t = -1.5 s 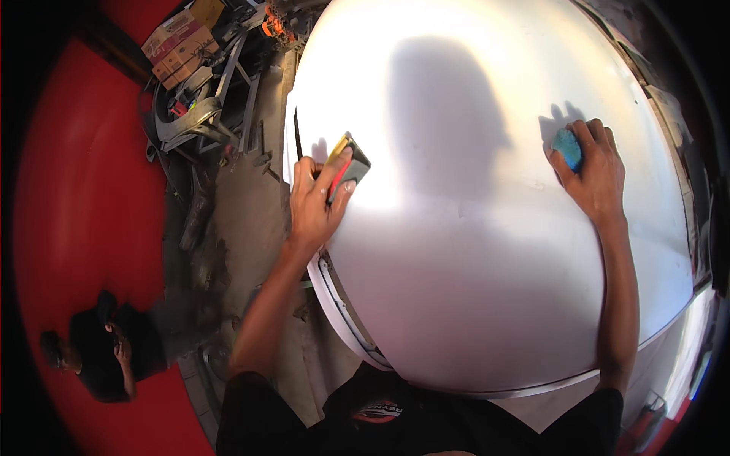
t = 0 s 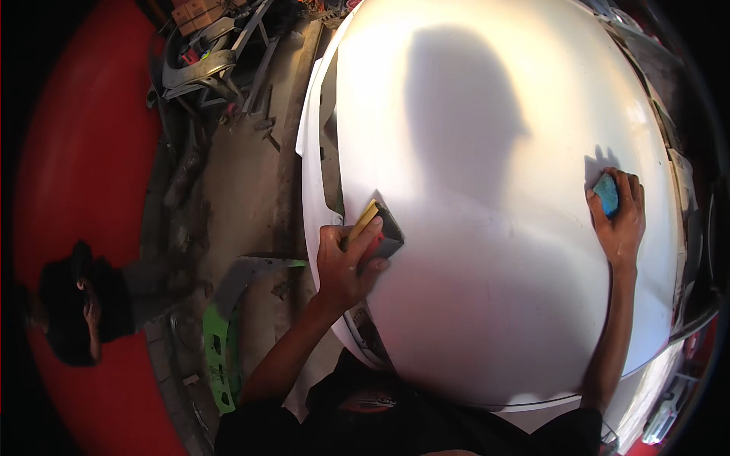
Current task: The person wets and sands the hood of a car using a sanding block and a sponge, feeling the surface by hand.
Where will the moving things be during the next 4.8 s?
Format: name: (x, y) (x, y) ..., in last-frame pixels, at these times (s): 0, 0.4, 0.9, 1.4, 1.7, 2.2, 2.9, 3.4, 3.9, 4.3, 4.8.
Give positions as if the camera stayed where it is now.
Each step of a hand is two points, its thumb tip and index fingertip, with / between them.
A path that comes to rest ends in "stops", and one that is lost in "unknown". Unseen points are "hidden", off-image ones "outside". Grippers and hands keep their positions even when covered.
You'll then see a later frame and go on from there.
sanding block with gray sandpaper: (374, 231) (332, 40) (373, 218) (376, 62) (375, 207) (404, 44) (407, 11) (441, 124) (465, 102) (468, 48) (471, 129)
blue sponge: (606, 195) (594, 190) (610, 200) (597, 190) (598, 192) (583, 182) (576, 172) (579, 180) (571, 168) (565, 163) (559, 146)
left hand: (387, 247)/(374, 207) (335, 41)/(325, 35) (378, 232)/(367, 195) (375, 72)/(361, 55) (378, 224)/(374, 185) (408, 52)/(396, 34) (417, 18)/(402, 4) (440, 142)/(448, 108) (467, 122)/(478, 93) (468, 61)/(473, 42) (459, 145)/(482, 115)
right hand: (594, 192)/(610, 171) (582, 191)/(598, 167) (596, 194)/(610, 171) (585, 186)/(602, 165) (586, 189)/(603, 167) (571, 183)/(591, 160) (567, 178)/(586, 149) (571, 186)/(590, 157) (561, 179)/(581, 151) (554, 179)/(574, 153) (546, 165)/(566, 139)

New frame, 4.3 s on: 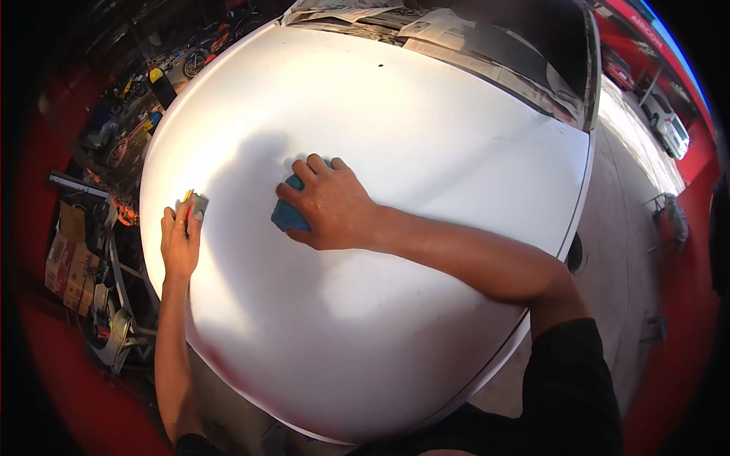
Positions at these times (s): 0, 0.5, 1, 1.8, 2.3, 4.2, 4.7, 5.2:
sanding block with gray sandpaper: (195, 206) (232, 265) (185, 166) (216, 162) (295, 219) (249, 215) (241, 212) (273, 165)
blue sponge: (293, 206) (287, 201) (293, 204) (292, 211) (243, 121) (418, 140) (438, 144) (438, 144)
left hand: (202, 215)/(195, 197) (238, 280)/(226, 250) (186, 172)/(175, 165) (224, 164)/(215, 154) (309, 231)/(293, 206) (261, 225)/(223, 215) (255, 219)/(224, 206) (288, 173)/(254, 151)
right hand: (300, 225)/(290, 191) (289, 223)/(282, 188) (285, 233)/(280, 195) (298, 225)/(292, 207) (228, 117)/(253, 130) (381, 178)/(389, 114) (416, 268)/(440, 188) (524, 317)/(546, 282)

